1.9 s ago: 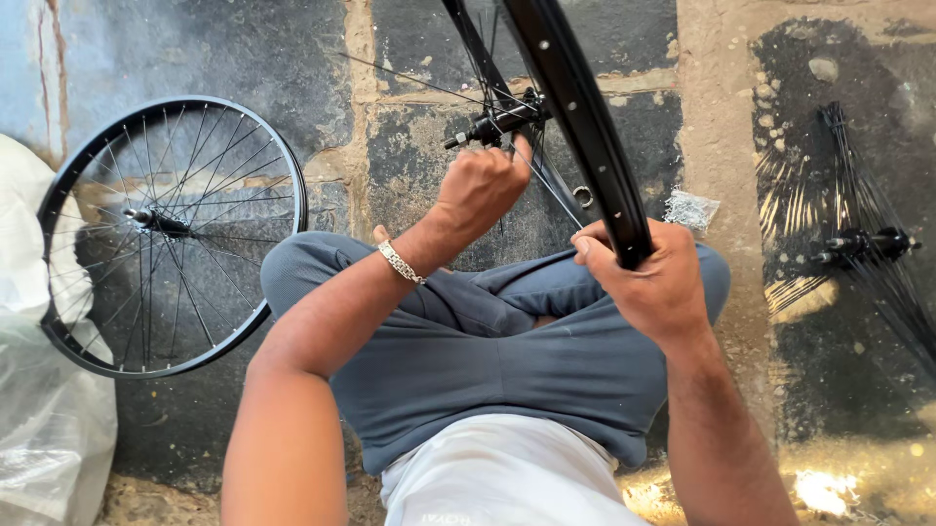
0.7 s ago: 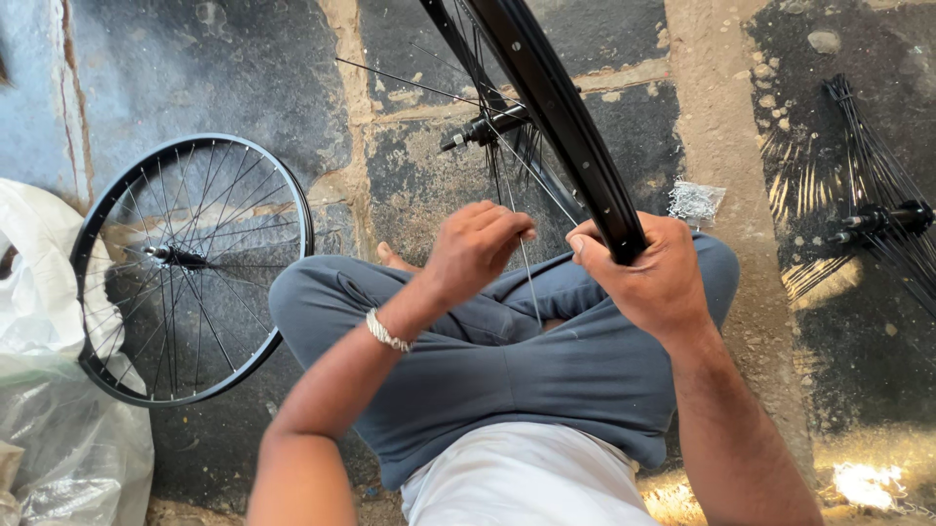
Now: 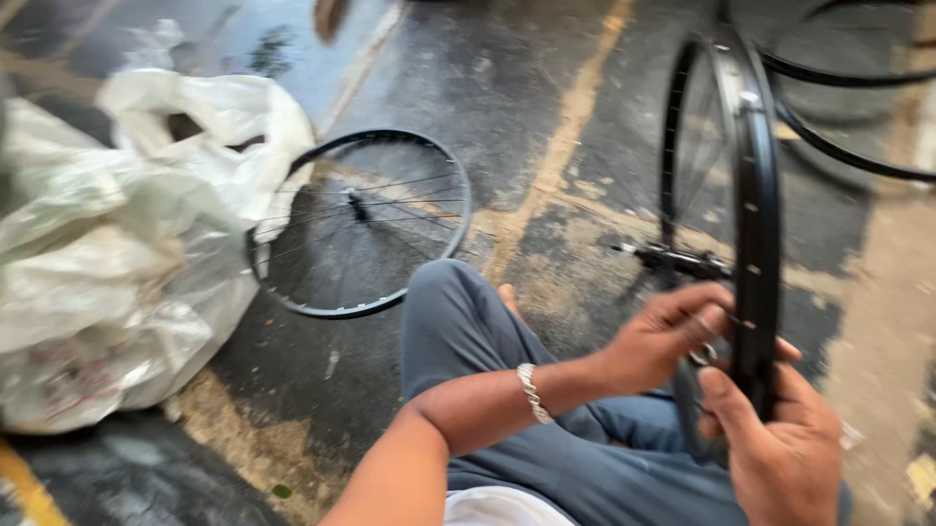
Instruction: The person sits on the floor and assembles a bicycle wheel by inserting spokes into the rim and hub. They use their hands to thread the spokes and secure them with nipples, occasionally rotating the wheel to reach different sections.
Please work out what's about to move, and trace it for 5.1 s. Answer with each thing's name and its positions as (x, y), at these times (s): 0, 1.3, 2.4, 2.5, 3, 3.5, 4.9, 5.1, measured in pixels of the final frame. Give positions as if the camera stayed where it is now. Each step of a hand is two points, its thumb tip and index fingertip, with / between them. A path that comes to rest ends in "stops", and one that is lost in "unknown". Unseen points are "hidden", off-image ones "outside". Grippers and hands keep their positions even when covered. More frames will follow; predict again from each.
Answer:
black bicycle rim with partly laced hub and spokes: (709, 248) (720, 195) (718, 220) (718, 220) (721, 208) (718, 203) (699, 196) (697, 197)
left hand: (709, 304)/(732, 317) (727, 196)/(754, 216) (736, 231)/(744, 233) (741, 232)/(748, 231) (751, 220)/(755, 221) (750, 213)/(751, 222) (739, 206)/(756, 196) (736, 207)/(756, 188)
right hand: (710, 372)/(716, 368) (709, 339)/(710, 319) (756, 359)/(700, 325) (759, 353)/(704, 317) (775, 309)/(715, 285) (779, 299)/(707, 270) (703, 327)/(712, 255) (699, 321)/(711, 261)

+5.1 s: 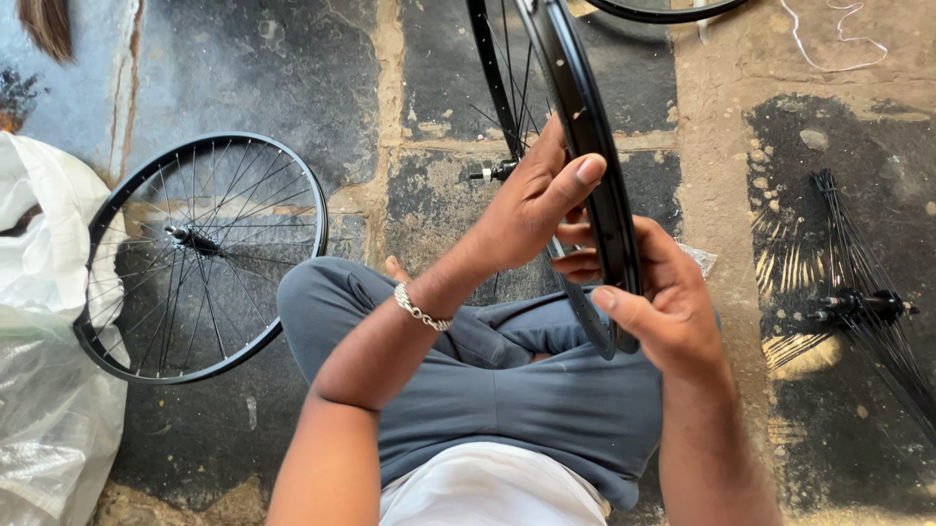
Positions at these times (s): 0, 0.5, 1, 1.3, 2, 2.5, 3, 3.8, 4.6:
black bicycle rim with partly laced hub and spokes: (553, 158) (582, 160) (682, 51) outside (658, 10) (633, 68) (558, 93) (522, 76) (524, 78)
small silver spoke nipple: hidden hidden hidden hidden hidden hidden (743, 138) outside outside
left hand: (594, 160)/(605, 123) (569, 194)/(550, 159) (660, 98)/(625, 68) (674, 47)/(613, 35) (662, 74)/(631, 44) (694, 105)/(680, 26) (657, 121)/(664, 29) (643, 91)/(643, 32) (650, 90)/(642, 45)
right hand: (602, 290)/(592, 219) (772, 282)/(774, 274) (716, 206)/(711, 188) (708, 195)/(700, 178) (714, 166)/(718, 160) (777, 231)/(769, 228) (759, 134)/(747, 129) outside outside

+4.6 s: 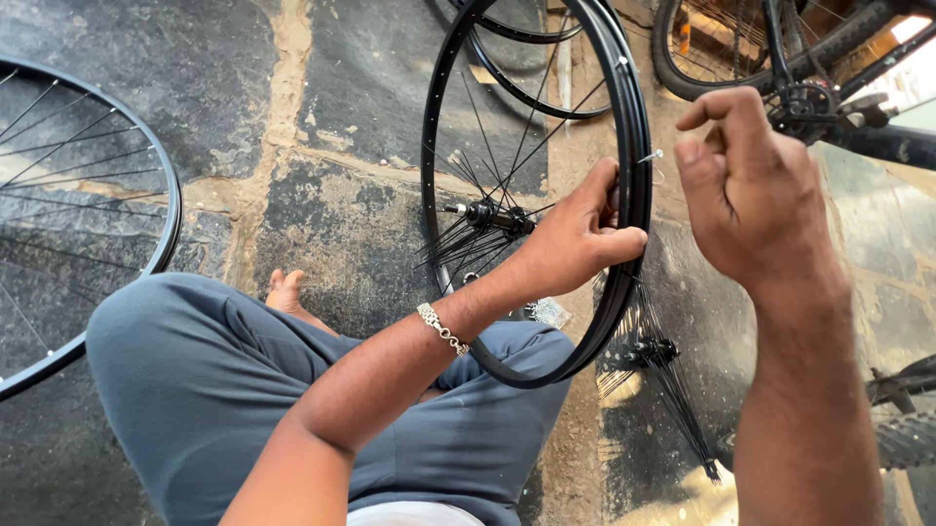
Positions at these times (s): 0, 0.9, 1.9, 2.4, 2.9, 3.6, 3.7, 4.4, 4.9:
right hand: (695, 131)/(702, 130) (656, 155)/(681, 150) (641, 140)/(693, 168) (640, 161)/(688, 173) (653, 159)/(681, 163) (654, 156)/(691, 159) (650, 161)/(681, 167) (651, 159)/(692, 160) (664, 274)/(666, 286)

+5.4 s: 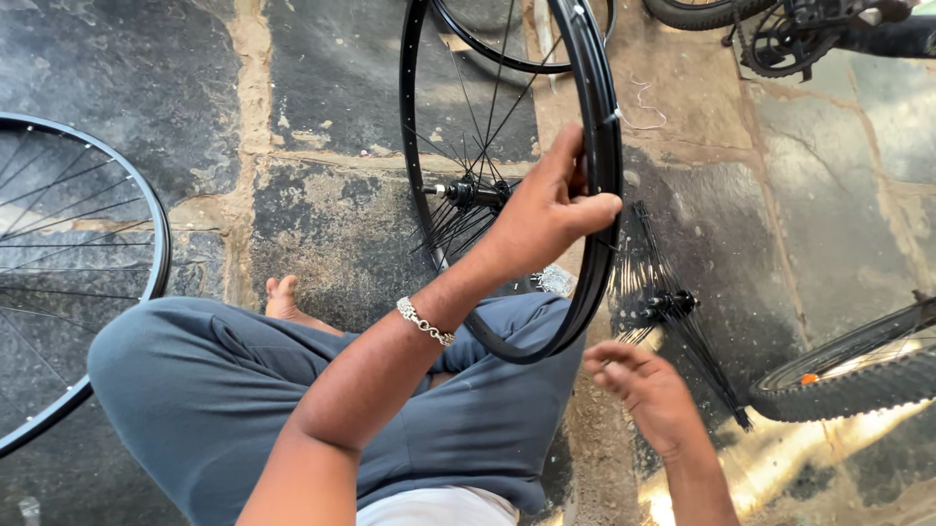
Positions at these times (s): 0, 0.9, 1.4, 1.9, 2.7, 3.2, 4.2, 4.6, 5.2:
black bicycle rim with partly laced hub and spokes: (507, 169) (512, 193) (512, 182) stops
small silver spoke nipple: (614, 114) (624, 127) (632, 118) stops
small silver spoke nipple: hidden (658, 314) (643, 260) stops
right hand: (608, 368)/(596, 354) (660, 319)/(666, 312) (640, 257)/(658, 263) (635, 252)/(656, 249) (614, 253)/(651, 250) (615, 253)/(656, 253) (618, 253)/(662, 257) (614, 261)/(656, 253) (623, 271)/(669, 277)

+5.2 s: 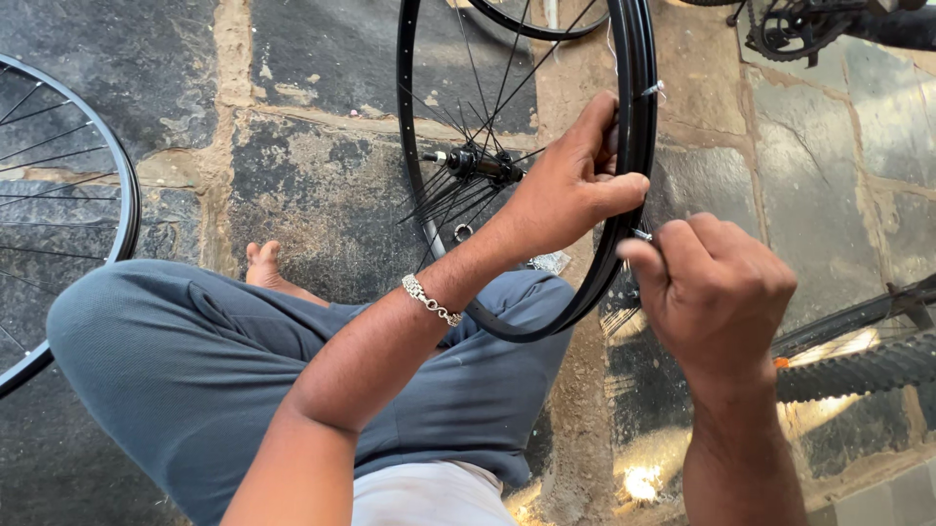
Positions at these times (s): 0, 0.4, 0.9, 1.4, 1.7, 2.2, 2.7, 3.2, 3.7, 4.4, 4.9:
black bicycle rim with partly laced hub and spokes: (521, 150) (519, 150) (522, 153) (521, 153) (530, 154) (527, 144) (526, 150) (540, 165) (541, 168) (520, 174) (568, 130)
small silver spoke nipple: (642, 235) (639, 234) (638, 236) (636, 238) (632, 231) (630, 120) (629, 118) (639, 125) hidden hidden (562, 42)
left hand: (642, 185)/(634, 135) (638, 185)/(632, 137) (642, 187)/(633, 141) (639, 191)/(632, 145) (646, 184)/(626, 126) (480, 186)/(453, 167) (512, 208)/(516, 229) (492, 170)/(481, 177) (498, 183)/(490, 176) (521, 273)/(528, 271) (541, 244)/(556, 245)
right hand: (627, 244)/(671, 253) (612, 247)/(661, 232) (616, 233)/(661, 240) (611, 270)/(661, 231) (542, 316)/(560, 290) (556, 281)/(585, 250) (515, 305)/(513, 297) (512, 311)/(511, 305) (513, 306)/(510, 299) (482, 307)/(488, 307) (589, 216)/(591, 209)

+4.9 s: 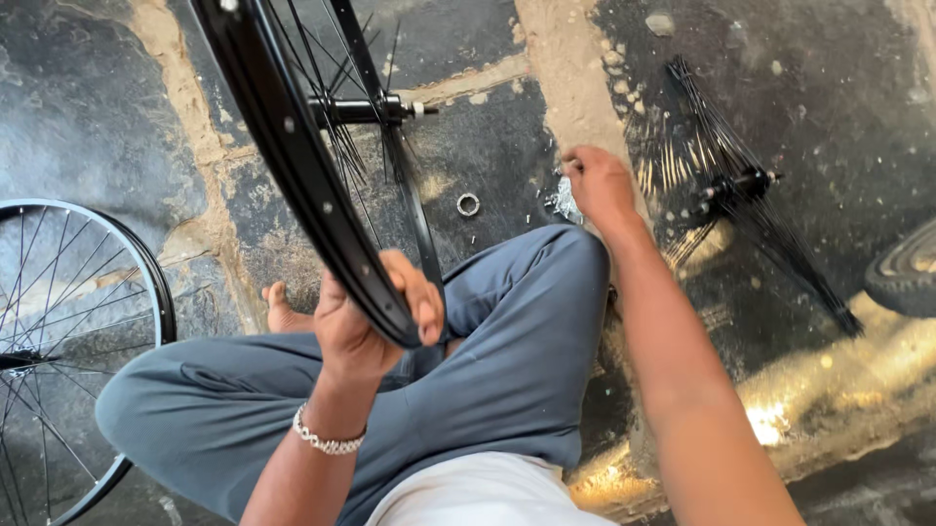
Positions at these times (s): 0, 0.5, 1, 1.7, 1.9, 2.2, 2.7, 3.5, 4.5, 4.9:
black bicycle rim with partly laced hub and spokes: (344, 117) (361, 33) (384, 40) (391, 59) (372, 121) (327, 202) (247, 233) (216, 214) (284, 168) (258, 202)
small silver spoke nipple: (228, 4) outside outside outside outside (324, 70) (236, 109) (218, 92) (304, 79) (287, 121)
small silver spoke nipple: hidden hidden hidden hidden (643, 206) (608, 224) (375, 328) (267, 354) hidden hidden
left hand: (369, 287)/(395, 279) (402, 178)/(433, 145) (387, 141)/(427, 107) (395, 125)/(445, 128) (398, 177)/(444, 178) (368, 262)/(419, 258) (310, 298)/(368, 285) (295, 280)/(352, 276) (351, 245)/(371, 200) (345, 281)/(382, 280)
right hand: (554, 154)/(556, 142) (545, 133)/(546, 130) (562, 149)/(556, 142) (630, 155)/(634, 142) (639, 193)/(639, 180) (618, 217)/(611, 209) (387, 345)/(390, 324) (269, 364)/(268, 328) (245, 396)/(220, 380) (305, 383)/(304, 362)

